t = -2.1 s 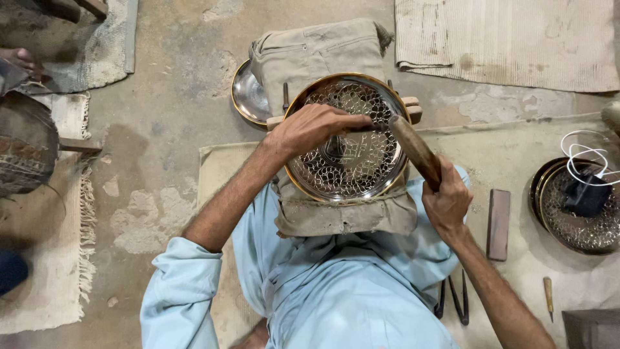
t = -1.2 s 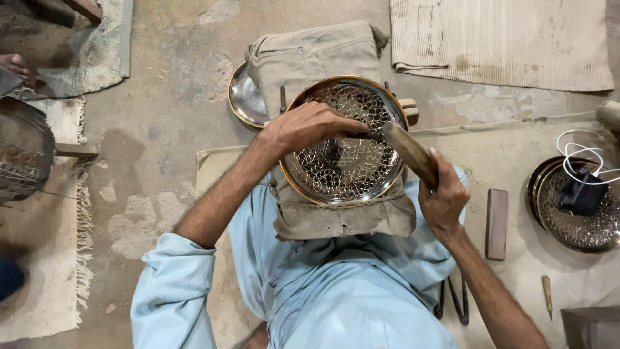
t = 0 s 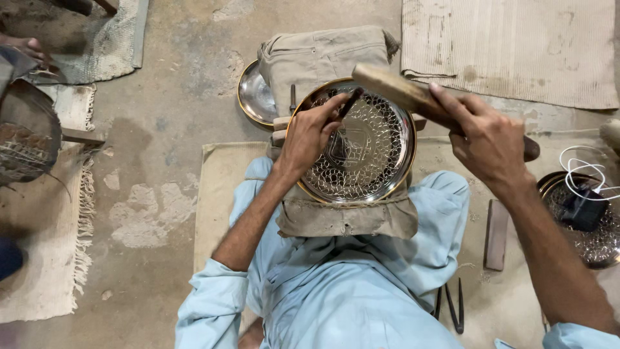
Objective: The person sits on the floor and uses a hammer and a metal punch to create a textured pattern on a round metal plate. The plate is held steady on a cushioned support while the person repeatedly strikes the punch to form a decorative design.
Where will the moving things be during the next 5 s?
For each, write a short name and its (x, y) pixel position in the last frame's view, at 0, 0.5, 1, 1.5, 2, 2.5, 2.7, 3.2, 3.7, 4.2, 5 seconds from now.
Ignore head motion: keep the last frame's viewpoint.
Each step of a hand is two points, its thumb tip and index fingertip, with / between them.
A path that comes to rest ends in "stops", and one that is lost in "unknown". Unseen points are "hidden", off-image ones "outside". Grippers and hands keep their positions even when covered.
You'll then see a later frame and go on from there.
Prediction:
wooden mallet stick: (441, 110) (437, 81) (430, 77) (443, 101) (444, 97) (444, 99) (441, 107) (439, 128) (477, 155) (464, 150) (437, 136)
dark metal punch: (347, 106) (325, 105) (314, 107) (347, 97) (347, 101) (348, 99) (347, 103) (352, 103) (360, 114) (368, 128) (359, 118)
left hand: (338, 122)/(346, 95) (331, 122)/(317, 96) (328, 120)/(311, 99) (341, 120)/(343, 86) (344, 120)/(346, 89) (341, 121)/(345, 87) (342, 121)/(346, 89) (343, 123)/(353, 91) (348, 132)/(364, 103) (350, 140)/(375, 119) (346, 135)/(361, 104)
right hand: (457, 128)/(440, 93) (438, 82)/(396, 65) (421, 73)/(375, 58) (453, 122)/(436, 79) (456, 108)/(435, 77) (457, 114)/(435, 77) (454, 126)/(437, 85) (459, 147)/(445, 108) (407, 187)/(415, 174) (428, 178)/(447, 169) (431, 171)/(445, 153)

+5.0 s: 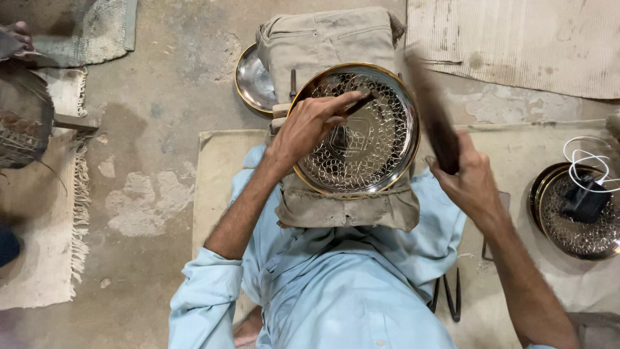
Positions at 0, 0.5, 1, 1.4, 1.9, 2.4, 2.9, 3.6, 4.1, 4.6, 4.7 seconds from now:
wooden mallet stick: (438, 124) (454, 75) (438, 76) (441, 81) (442, 77) (433, 77) (423, 74) (421, 83) (418, 80) (419, 81) (432, 99)
dark metal punch: (357, 105) (335, 96) (325, 94) (330, 93) (329, 95) (326, 99) (325, 101) (326, 103) (326, 106) (328, 108) (330, 111)
left hand: (344, 123)/(360, 90) (335, 114)/(330, 81) (328, 112)/(322, 86) (328, 116)/(323, 84) (326, 115)/(323, 86) (324, 116)/(322, 90) (329, 120)/(320, 93) (329, 124)/(321, 96) (329, 125)/(321, 98) stops
right hand: (431, 161)/(446, 141) (438, 108)/(464, 52) (448, 89)/(428, 55) (452, 94)/(416, 60) (450, 85)/(414, 57) (448, 84)/(409, 56) (434, 81)/(404, 49) (432, 87)/(403, 59) (433, 90)/(415, 53) (440, 105)/(427, 56) (443, 101)/(410, 76)

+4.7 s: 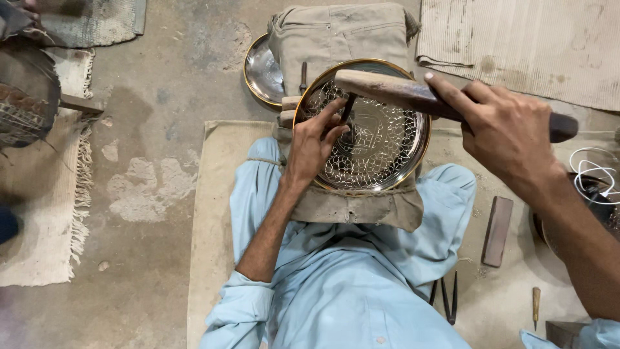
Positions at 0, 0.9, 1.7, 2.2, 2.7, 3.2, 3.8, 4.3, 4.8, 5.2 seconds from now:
wooden mallet stick: (453, 105) (457, 96) (432, 103) (454, 88) (433, 137) (456, 131) (501, 99) (491, 96) (489, 105) (494, 91)
dark metal punch: (347, 110) (310, 117) (290, 121) (297, 124) (324, 89) (380, 86) (389, 89) stops
left hand: (346, 128)/(342, 98) (321, 136)/(303, 111) (307, 147)/(287, 115) (312, 147)/(294, 115) (331, 116)/(314, 77) (379, 105)/(379, 77) (380, 111)/(392, 79) (380, 108)/(388, 84) stops
right hand: (464, 107)/(433, 80) (456, 125)/(470, 92) (427, 136)/(433, 111) (434, 114)/(450, 89) (417, 163)/(428, 142) (409, 182)/(418, 165) (478, 138)/(513, 96) (495, 128)/(503, 78) (490, 136)/(492, 84) (500, 117)/(514, 72)

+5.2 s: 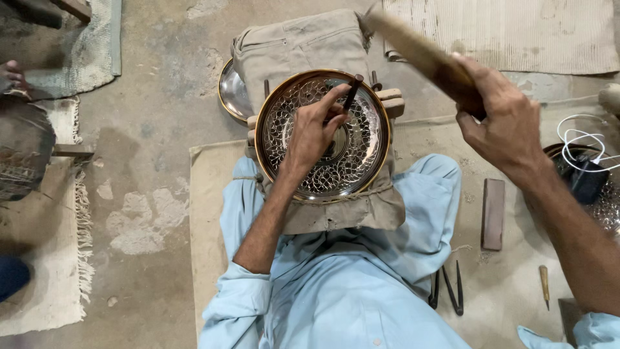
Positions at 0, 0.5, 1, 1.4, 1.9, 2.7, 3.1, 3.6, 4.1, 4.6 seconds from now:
wooden mallet stick: (450, 78) (450, 76) (451, 74) (461, 85) (460, 82) (452, 66) (454, 86) (451, 121) (458, 156) (436, 167)
dark metal punch: (352, 94) (350, 95) (350, 97) (345, 98) (334, 109) (345, 99) (352, 100) (369, 105) (383, 124) (387, 127)
left hand: (345, 113)/(349, 87) (346, 114)/(349, 89) (344, 114)/(348, 91) (345, 118)/(342, 93) (340, 120)/(330, 98) (347, 117)/(342, 93) (348, 116)/(348, 94) (357, 123)/(368, 100) (365, 135)/(388, 115) (366, 125)/(392, 119)
right hand: (462, 102)/(464, 55) (462, 101)/(463, 57) (464, 96)/(463, 53) (471, 94)/(440, 65) (467, 82)/(423, 64) (472, 90)/(453, 38) (467, 93)/(442, 61) (467, 136)/(469, 96) (448, 172)/(476, 146) (433, 195)/(451, 163)

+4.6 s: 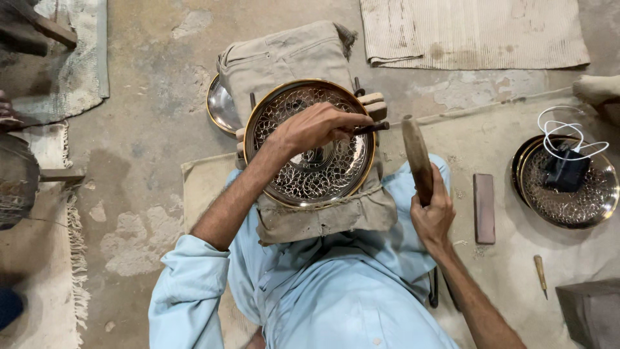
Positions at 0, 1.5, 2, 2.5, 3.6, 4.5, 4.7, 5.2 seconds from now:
wooden mallet stick: (420, 166) (430, 120) (447, 87) (436, 72) (429, 89) (373, 71) (378, 70) (408, 70)
dark metal punch: (368, 129) (340, 97) (343, 102) (336, 99) (315, 111) (310, 119) (312, 118) (329, 111)
left hand: (348, 129)/(372, 121) (335, 116)/(337, 91) (333, 121)/(341, 94) (331, 117)/(333, 92) (321, 125)/(309, 104) (321, 126)/(305, 109) (321, 126)/(307, 109) (332, 126)/(326, 105)
right hand: (420, 193)/(433, 161) (426, 151)/(440, 106) (444, 118)/(457, 71) (438, 102)/(443, 56) (445, 117)/(435, 70) (401, 78)/(361, 55) (395, 69)/(360, 49) (430, 82)/(405, 42)

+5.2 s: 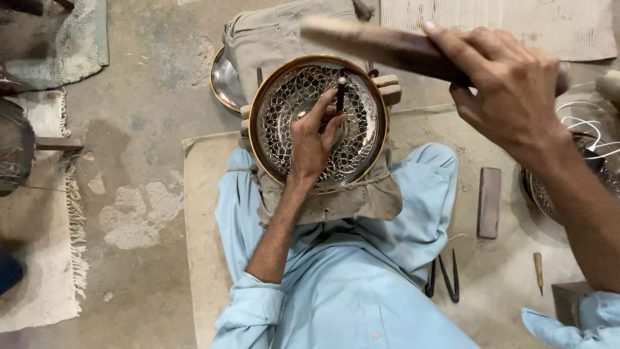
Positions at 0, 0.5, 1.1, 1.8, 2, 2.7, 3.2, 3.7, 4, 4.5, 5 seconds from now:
wooden mallet stick: (433, 57) (448, 78) (440, 98) (435, 105) (442, 97) (447, 88) (435, 110) (432, 117) (435, 116) (445, 115) (452, 112)
dark metal punch: (340, 97) (351, 100) (355, 101) (358, 106) (359, 106) (363, 110) (363, 113) (364, 116) (364, 118) stops
left hand: (342, 113)/(337, 91) (347, 117)/(350, 92) (349, 121)/(354, 96) (349, 124)/(355, 98) (349, 125)/(356, 99) (351, 128)/(360, 103) (352, 130)/(363, 108) (353, 135)/(363, 107) (353, 135)/(365, 106) (350, 138)/(363, 113) (349, 140)/(362, 112)
right hand: (455, 72)/(435, 26) (465, 99)/(466, 57) (457, 116)/(438, 79) (453, 124)/(436, 83) (449, 124)/(450, 77) (445, 125)/(457, 80) (447, 134)/(441, 96) (452, 135)/(439, 100) (455, 138)/(445, 99) (455, 137)/(461, 100) (452, 141)/(464, 100)

